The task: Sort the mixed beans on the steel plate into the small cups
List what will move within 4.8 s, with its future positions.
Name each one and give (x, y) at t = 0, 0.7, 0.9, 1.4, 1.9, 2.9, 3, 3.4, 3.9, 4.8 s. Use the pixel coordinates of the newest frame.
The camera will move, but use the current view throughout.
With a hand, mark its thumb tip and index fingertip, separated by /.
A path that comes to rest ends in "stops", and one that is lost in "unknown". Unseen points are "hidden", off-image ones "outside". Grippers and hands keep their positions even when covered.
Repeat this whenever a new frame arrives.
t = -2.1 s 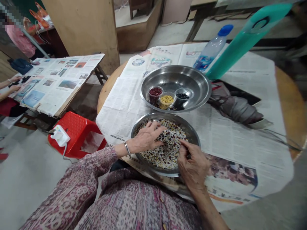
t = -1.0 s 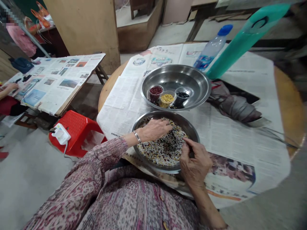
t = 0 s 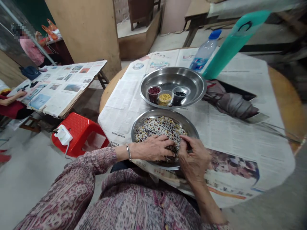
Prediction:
left hand: (168, 159)/(172, 155) (159, 152)/(163, 147) (167, 135)/(170, 135) (184, 138)/(186, 133) (169, 151)/(173, 151) (164, 151)/(166, 149) (164, 138)/(168, 137) (152, 149)/(150, 134) (168, 142)/(178, 133) (147, 139)/(147, 141)
right hand: (184, 140)/(179, 136) (183, 140)/(179, 136) (184, 141)/(179, 136) (188, 140)/(185, 134) (194, 141)/(188, 135) (189, 141)/(187, 135) (189, 141)/(187, 135) (189, 140)/(186, 135) (187, 140)/(184, 135) (168, 152)/(166, 154)

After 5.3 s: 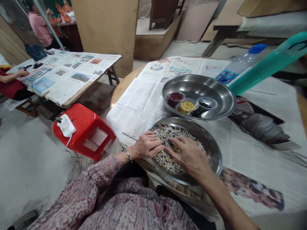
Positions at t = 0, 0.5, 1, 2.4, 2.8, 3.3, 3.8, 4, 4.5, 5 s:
left hand: (164, 147)/(156, 150) (164, 148)/(155, 149) (166, 147)/(156, 149) (167, 148)/(157, 149) (167, 147)/(156, 149) (165, 147)/(161, 146) stops
right hand: (168, 146)/(167, 141) (177, 157)/(173, 159) (177, 142)/(174, 138) (171, 146)/(167, 146) (188, 143)/(185, 140) (166, 152)/(163, 150) (178, 143)/(173, 141) (179, 154)/(178, 147) (178, 136)/(176, 132) (175, 152)/(169, 153)

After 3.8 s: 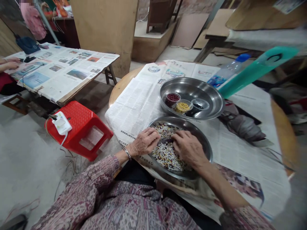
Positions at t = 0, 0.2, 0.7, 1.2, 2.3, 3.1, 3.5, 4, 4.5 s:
left hand: (160, 140)/(160, 142) (161, 142)/(160, 144) (161, 142)/(159, 144) (161, 142)/(159, 144) (162, 144)/(160, 143) (163, 146)/(158, 145) stops
right hand: (174, 141)/(170, 139) (175, 152)/(174, 145) (174, 134)/(172, 131) (171, 150)/(166, 151) (159, 146)/(153, 143) (179, 143)/(179, 138) (168, 152)/(162, 149) (173, 142)/(168, 140) (172, 158)/(168, 152)

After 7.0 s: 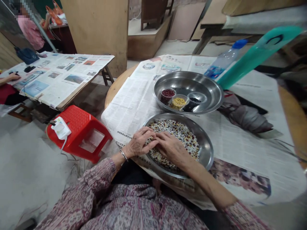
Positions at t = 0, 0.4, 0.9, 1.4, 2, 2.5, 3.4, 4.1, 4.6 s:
right hand: (156, 144)/(152, 142) (160, 128)/(161, 121) (170, 154)/(165, 153) (184, 133)/(179, 129) (152, 147)/(148, 145) unknown

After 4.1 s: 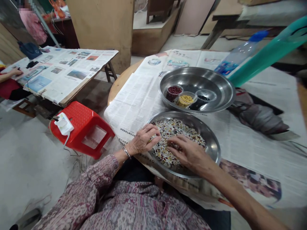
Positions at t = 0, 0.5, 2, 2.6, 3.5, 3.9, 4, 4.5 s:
small pinch of red beans: hidden hidden hidden hidden (186, 137) (177, 85) (176, 86) (175, 88)
left hand: (161, 138)/(160, 138) (161, 138)/(161, 138) (185, 145)/(187, 147) (179, 157)/(185, 153) (181, 138)/(184, 136) (175, 86)/(176, 88) (174, 87)/(176, 89) (173, 87)/(173, 91)
right hand: (169, 147)/(166, 145) (175, 131)/(170, 126) (196, 155)/(193, 154) (202, 155)/(199, 154) stops

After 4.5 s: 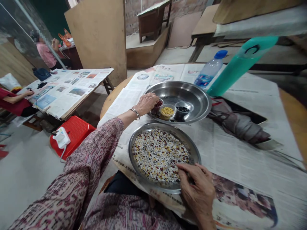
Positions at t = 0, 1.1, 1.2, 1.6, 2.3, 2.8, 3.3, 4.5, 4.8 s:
left hand: (155, 101)/(156, 104) (166, 148)/(166, 138) (165, 150)/(166, 145) (156, 172)/(161, 175) (159, 154)/(162, 155) (164, 172)/(172, 178) (157, 147)/(157, 143) (157, 166)/(155, 150) (167, 161)/(174, 163)

